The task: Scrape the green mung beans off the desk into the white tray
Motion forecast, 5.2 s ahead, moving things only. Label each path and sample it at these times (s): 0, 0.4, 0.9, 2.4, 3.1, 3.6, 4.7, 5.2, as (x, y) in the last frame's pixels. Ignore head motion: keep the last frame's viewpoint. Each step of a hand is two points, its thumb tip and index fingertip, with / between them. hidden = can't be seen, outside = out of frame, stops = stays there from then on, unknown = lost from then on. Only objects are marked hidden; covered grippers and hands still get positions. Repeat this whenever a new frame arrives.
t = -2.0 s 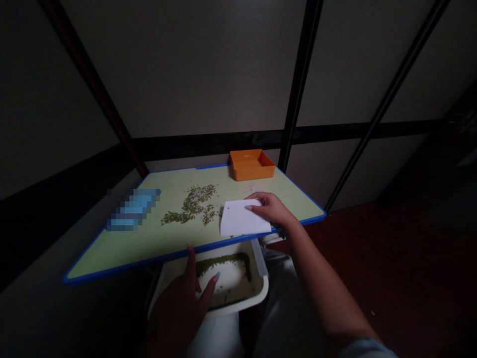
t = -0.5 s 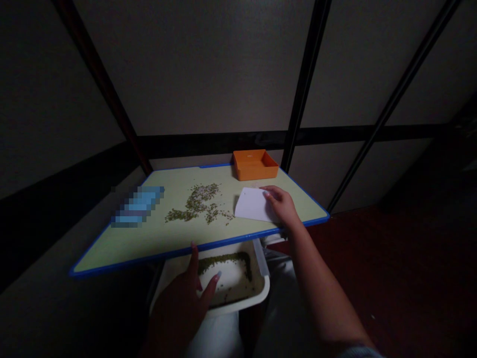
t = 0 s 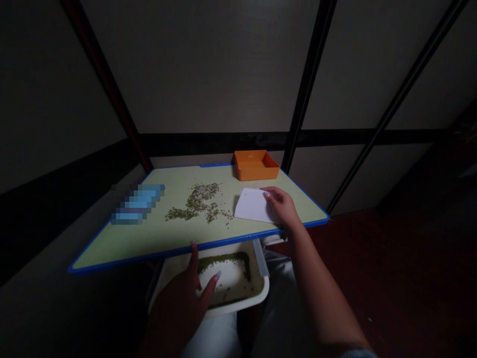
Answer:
white plastic scraper: (256, 205) (257, 204) (254, 203) (256, 206) (252, 209) (251, 207) (253, 208) (254, 215)
right hand: (265, 194)/(260, 191) (264, 193)/(260, 190) (261, 194)/(256, 189) (263, 195)/(258, 192) (258, 197)/(253, 193) (257, 196)/(252, 191) (261, 196)/(257, 194) (258, 200)/(254, 199)

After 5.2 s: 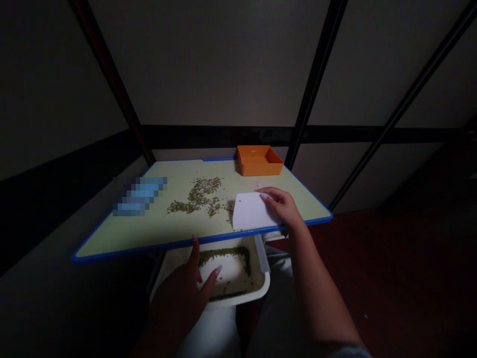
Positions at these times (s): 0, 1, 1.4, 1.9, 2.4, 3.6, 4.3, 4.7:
white plastic scraper: (256, 211) (255, 212) (254, 212) (254, 212) (256, 205) (258, 202) (238, 238) (239, 225)
right hand: (261, 196)/(256, 194) (260, 198)/(254, 192) (260, 197)/(254, 193) (259, 198)/(254, 193) (265, 192)/(262, 186) (270, 193)/(277, 200) (252, 251)/(233, 244) (251, 238)/(237, 227)

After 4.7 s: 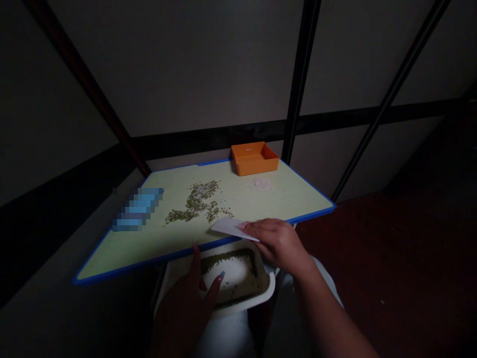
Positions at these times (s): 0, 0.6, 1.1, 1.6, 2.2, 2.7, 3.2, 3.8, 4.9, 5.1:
white plastic scraper: (237, 229) (269, 209) (263, 211) (258, 213) (248, 218) (237, 218) (240, 218) (256, 205) (242, 207) (243, 207)
right hand: (251, 240)/(236, 231) (282, 205)/(280, 200) (273, 198)/(270, 193) (268, 200)/(264, 194) (260, 206)/(253, 198) (251, 210)/(242, 198) (257, 208)/(251, 196) (271, 200)/(269, 209) (254, 202)/(249, 206) (255, 203)/(250, 207)

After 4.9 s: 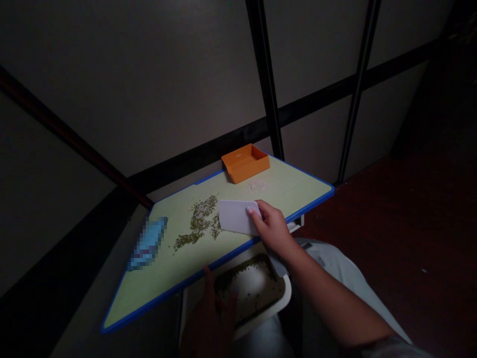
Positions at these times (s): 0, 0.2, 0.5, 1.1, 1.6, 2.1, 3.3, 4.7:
white plastic scraper: (240, 217) (240, 217) (253, 206) (239, 219) (255, 209) (256, 213) (253, 218) (250, 219)
right hand: (249, 210)/(246, 214) (250, 210)/(248, 215) (261, 201)/(260, 208) (249, 213)/(246, 219) (265, 202)/(263, 209) (265, 203)/(264, 210) (262, 206)/(260, 212) (259, 208)/(258, 214)

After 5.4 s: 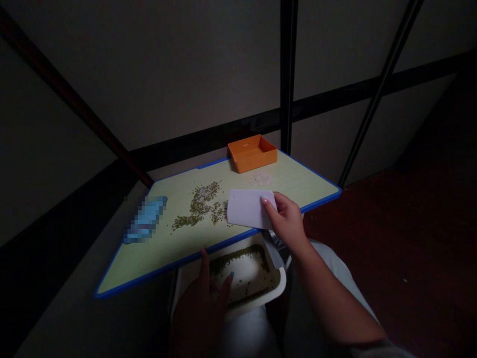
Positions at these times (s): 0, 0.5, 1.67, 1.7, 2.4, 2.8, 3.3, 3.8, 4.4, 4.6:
white plastic scraper: (250, 209) (252, 211) (247, 214) (247, 214) (249, 215) (244, 218) (249, 210) (244, 213) (239, 217) (238, 219)
right hand: (263, 199)/(260, 206) (263, 200)/(261, 206) (259, 202)/(257, 209) (259, 202)/(257, 209) (260, 202)/(258, 209) (255, 205)/(253, 210) (260, 201)/(259, 209) (255, 204)/(255, 213) (251, 207)/(251, 216) (251, 207)/(250, 215)

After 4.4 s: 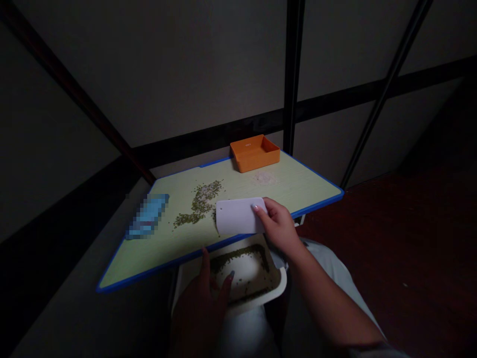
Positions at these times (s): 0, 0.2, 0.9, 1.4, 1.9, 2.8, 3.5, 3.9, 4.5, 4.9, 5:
white plastic scraper: (241, 216) (240, 218) (229, 219) (213, 214) (212, 219) (212, 225) (272, 198) (219, 255) (231, 246) (239, 241) (242, 239)
left hand: (224, 272)/(202, 251) (224, 272)/(203, 251) (215, 275)/(205, 268) (214, 278)/(208, 296) (213, 280)/(208, 297) (213, 281)/(207, 299) (214, 277)/(202, 261) (212, 276)/(207, 255) stops
right hand: (253, 206)/(253, 215) (253, 207)/(252, 214) (243, 209)/(242, 214) (224, 202)/(230, 204) (222, 207)/(228, 208) (221, 211)/(225, 211) (289, 196)/(292, 205) (237, 267)/(227, 270) (239, 265)/(230, 258) (248, 258)/(237, 253) (249, 255)/(238, 249)

